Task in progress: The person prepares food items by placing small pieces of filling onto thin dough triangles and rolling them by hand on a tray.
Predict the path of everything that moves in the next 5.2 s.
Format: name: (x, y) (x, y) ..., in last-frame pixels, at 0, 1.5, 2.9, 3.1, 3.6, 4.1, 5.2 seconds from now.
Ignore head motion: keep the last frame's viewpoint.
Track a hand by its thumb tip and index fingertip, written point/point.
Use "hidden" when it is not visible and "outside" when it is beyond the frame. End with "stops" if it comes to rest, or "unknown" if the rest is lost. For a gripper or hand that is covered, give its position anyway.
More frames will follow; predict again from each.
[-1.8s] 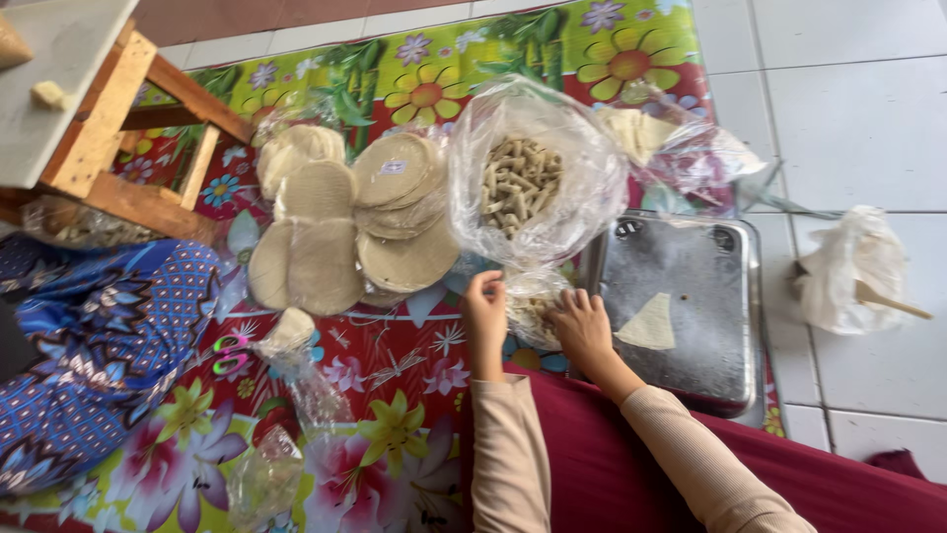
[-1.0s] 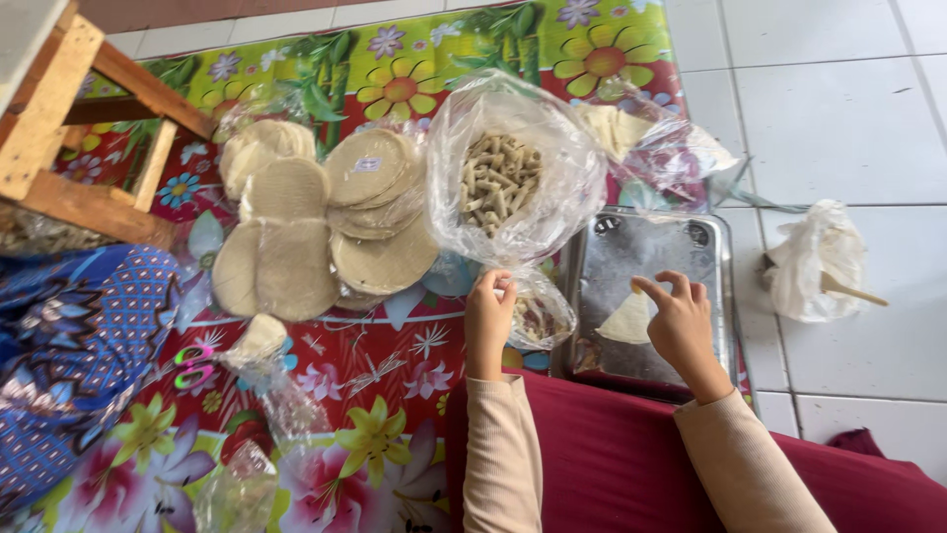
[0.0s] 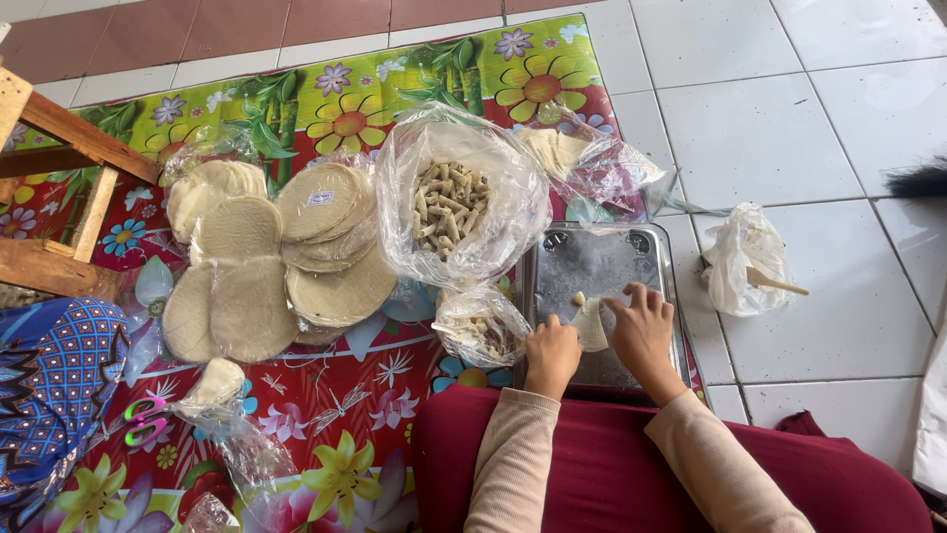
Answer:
thin dough triangle: (590, 327) (590, 328) (600, 336) (601, 337) (597, 332) (602, 329) (624, 333)
small wooden spoon: (775, 283) (775, 283) (775, 283) (775, 283) (775, 283) (775, 283) (756, 275)
left hand: (580, 347)/(575, 337) (581, 347)/(574, 338) (576, 338)/(566, 323) (586, 349)/(567, 328) (586, 341)/(570, 336) (590, 333)/(565, 325) (609, 317)/(604, 298)
right hand: (625, 317)/(604, 295) (611, 315)/(586, 298) (626, 353)/(591, 319) (635, 328)/(618, 296) (641, 322)/(636, 288) (670, 338)/(659, 306) (762, 300)/(752, 296)

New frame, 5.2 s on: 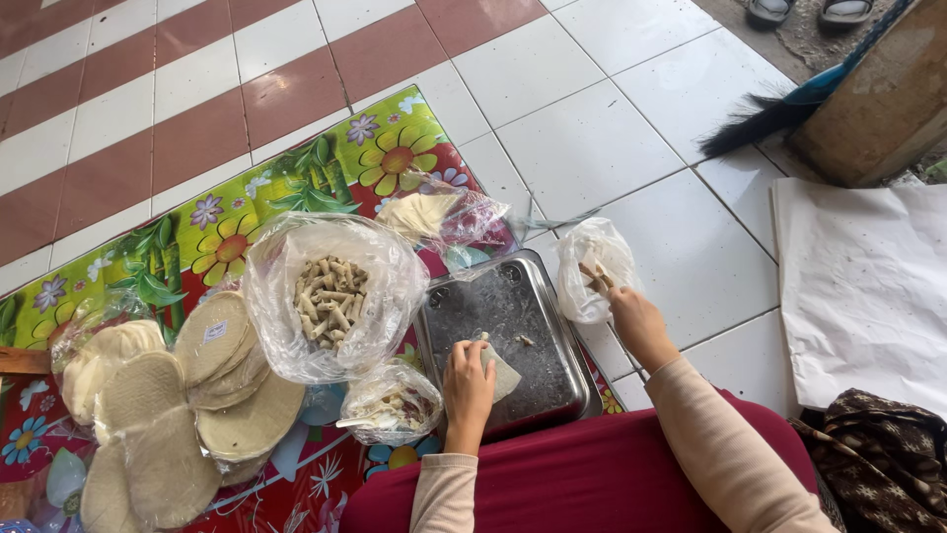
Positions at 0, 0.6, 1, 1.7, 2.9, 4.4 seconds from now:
thin dough triangle: (502, 376) (495, 374) (489, 362) (488, 366) (487, 366) (473, 366)
small wooden spoon: (605, 280) (624, 284) (621, 276) (496, 380) hidden (601, 296)
left hand: (493, 361)/(483, 345) (485, 396)/(468, 386) (485, 385)/(466, 383) (481, 386)/(461, 377) (489, 378)/(486, 376) (479, 386)/(479, 376)
right hand: (620, 299)/(612, 298) (640, 281)/(633, 281) (653, 286)/(643, 282) (528, 375)/(518, 366) (602, 297)/(601, 273) (487, 389)/(485, 385)

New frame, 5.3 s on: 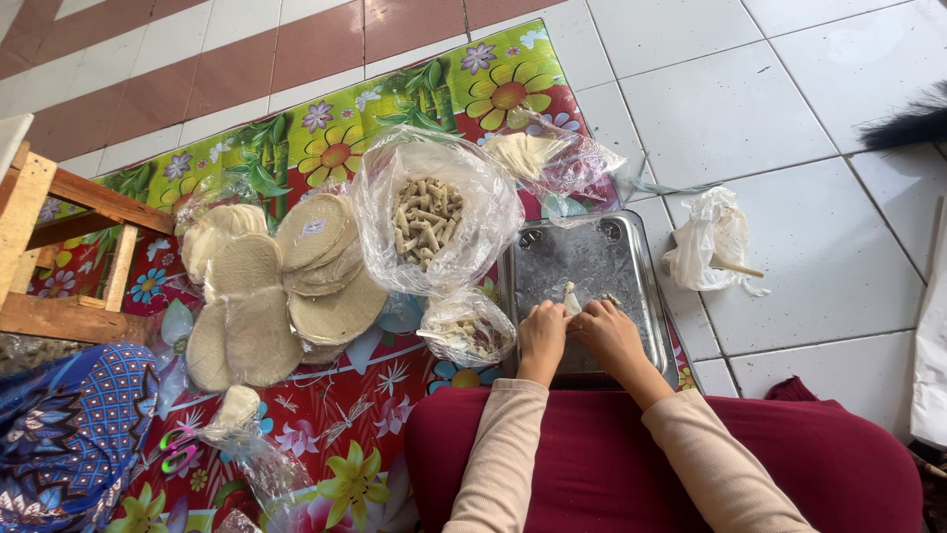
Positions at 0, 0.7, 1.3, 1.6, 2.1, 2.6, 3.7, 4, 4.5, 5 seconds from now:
small pale food piece: (570, 287) (570, 287) (570, 287) (570, 287) (570, 287) (570, 287) (570, 287) (570, 287) (570, 287) (605, 309)
left hand: (569, 318)/(562, 314) (567, 316)/(561, 313) (560, 313)/(560, 313) (559, 315)/(561, 313) (559, 311)/(561, 308) (564, 312)/(562, 307) (568, 302)/(565, 294) (562, 308)/(554, 308) (440, 256)/(404, 245) (415, 287)/(422, 292)
right hand: (572, 333)/(578, 324) (570, 325)/(577, 317) (569, 319)/(574, 315) (571, 315)/(573, 313) (572, 313)/(571, 311) (573, 312)/(571, 309) (574, 303)/(582, 291) (616, 290)/(613, 278) (601, 309)/(572, 283) (623, 312)/(606, 293)

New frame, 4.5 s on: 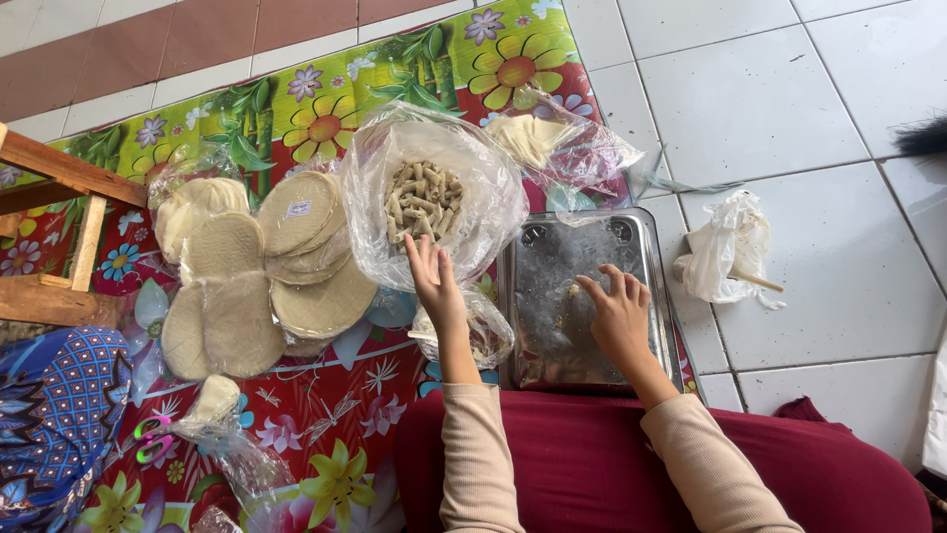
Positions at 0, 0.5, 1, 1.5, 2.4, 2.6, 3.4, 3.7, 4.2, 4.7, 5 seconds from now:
small pale food piece: (574, 290) (616, 311) (624, 305) stops
small stack of dough triangles: hidden hidden hidden (537, 157) (622, 250) (562, 296) (520, 275) (471, 268) (467, 266) (472, 270) (475, 272)
left hand: (442, 249)/(403, 234) (415, 280)/(421, 284) (456, 270)/(440, 253) (447, 268)/(441, 254) (527, 261)/(550, 271) (550, 275)/(568, 283) (509, 271)/(505, 261) (460, 273)/(456, 263) (453, 268)/(452, 258) (459, 269)/(456, 258) (463, 270)/(458, 259)
right hand: (610, 307)/(581, 279) (632, 311)/(617, 291) (621, 254)/(609, 242) (543, 160)/(546, 149) (645, 262)/(635, 256) (574, 326)/(561, 307) (607, 345)/(572, 329) (610, 342)/(574, 325) (611, 369)/(570, 339) (613, 367)/(581, 329) (615, 363)/(580, 325)

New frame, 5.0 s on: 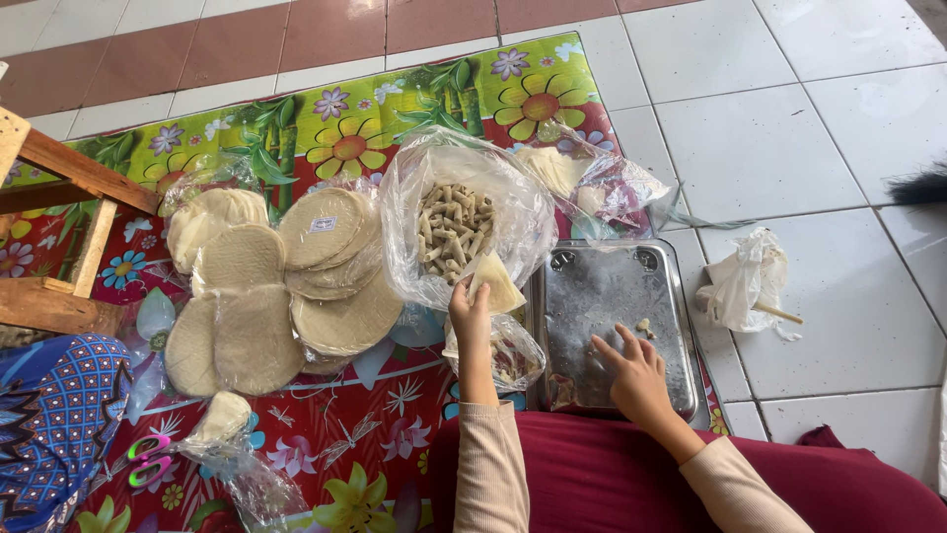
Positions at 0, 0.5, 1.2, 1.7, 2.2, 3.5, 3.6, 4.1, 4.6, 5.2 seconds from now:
small stack of dough triangles: (494, 286) (502, 285) (518, 291) (589, 315) (582, 307) (565, 311) (563, 308) (546, 326) (548, 308) (548, 297)
left hand: (484, 283)/(477, 272) (492, 284)/(488, 275) (509, 287)/(503, 275) (589, 316)/(577, 289) (593, 304)/(586, 293) (573, 290)/(570, 289) (578, 293)/(572, 294) (541, 306)/(535, 296) (544, 289)/(540, 286) (525, 277)/(538, 282)
right hand: (627, 380)/(593, 343) (753, 313)/(731, 298) (777, 284)/(774, 277) (754, 301)/(780, 261) (600, 329)/(608, 307) (596, 314)/(594, 299) (588, 322)/(588, 311) (606, 336)/(612, 333) (597, 332)/(595, 310) (597, 334)/(598, 323)

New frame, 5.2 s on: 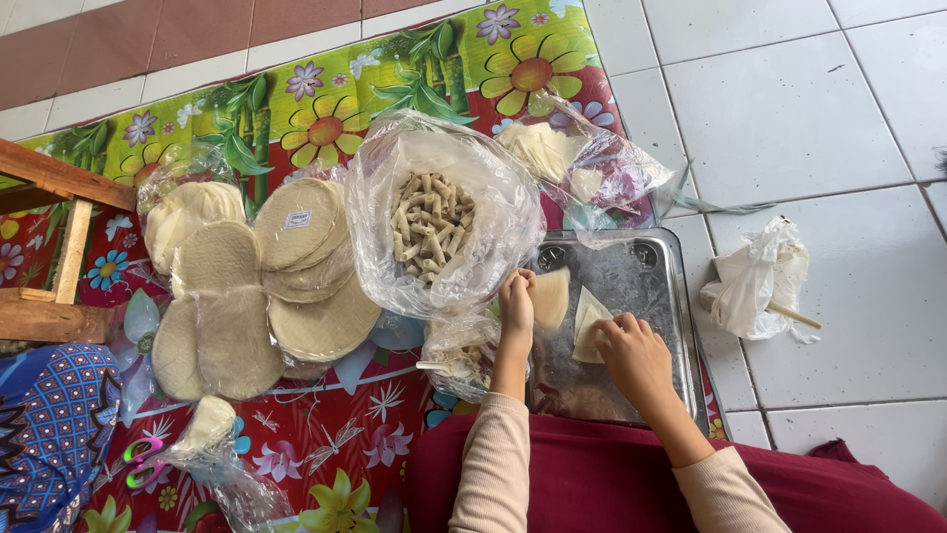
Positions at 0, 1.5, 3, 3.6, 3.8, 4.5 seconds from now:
small stack of dough triangles: (549, 298) (580, 308) (596, 334) (566, 362) (542, 336) (566, 353)
thin dough triangle: (590, 327) (605, 346) stops
thin dough triangle: hidden hidden (603, 335) (650, 336) (617, 325) (598, 340)
left hand: (525, 276)/(538, 282) (601, 273)/(591, 291) (581, 340)/(571, 337) (577, 333)/(572, 331) (541, 311)/(544, 309) (561, 344)/(576, 340)
right hand: (599, 342)/(601, 329) (601, 322)/(607, 298) (625, 338)/(628, 333) (659, 328)/(663, 318) (621, 339)/(623, 331) (605, 352)/(594, 338)

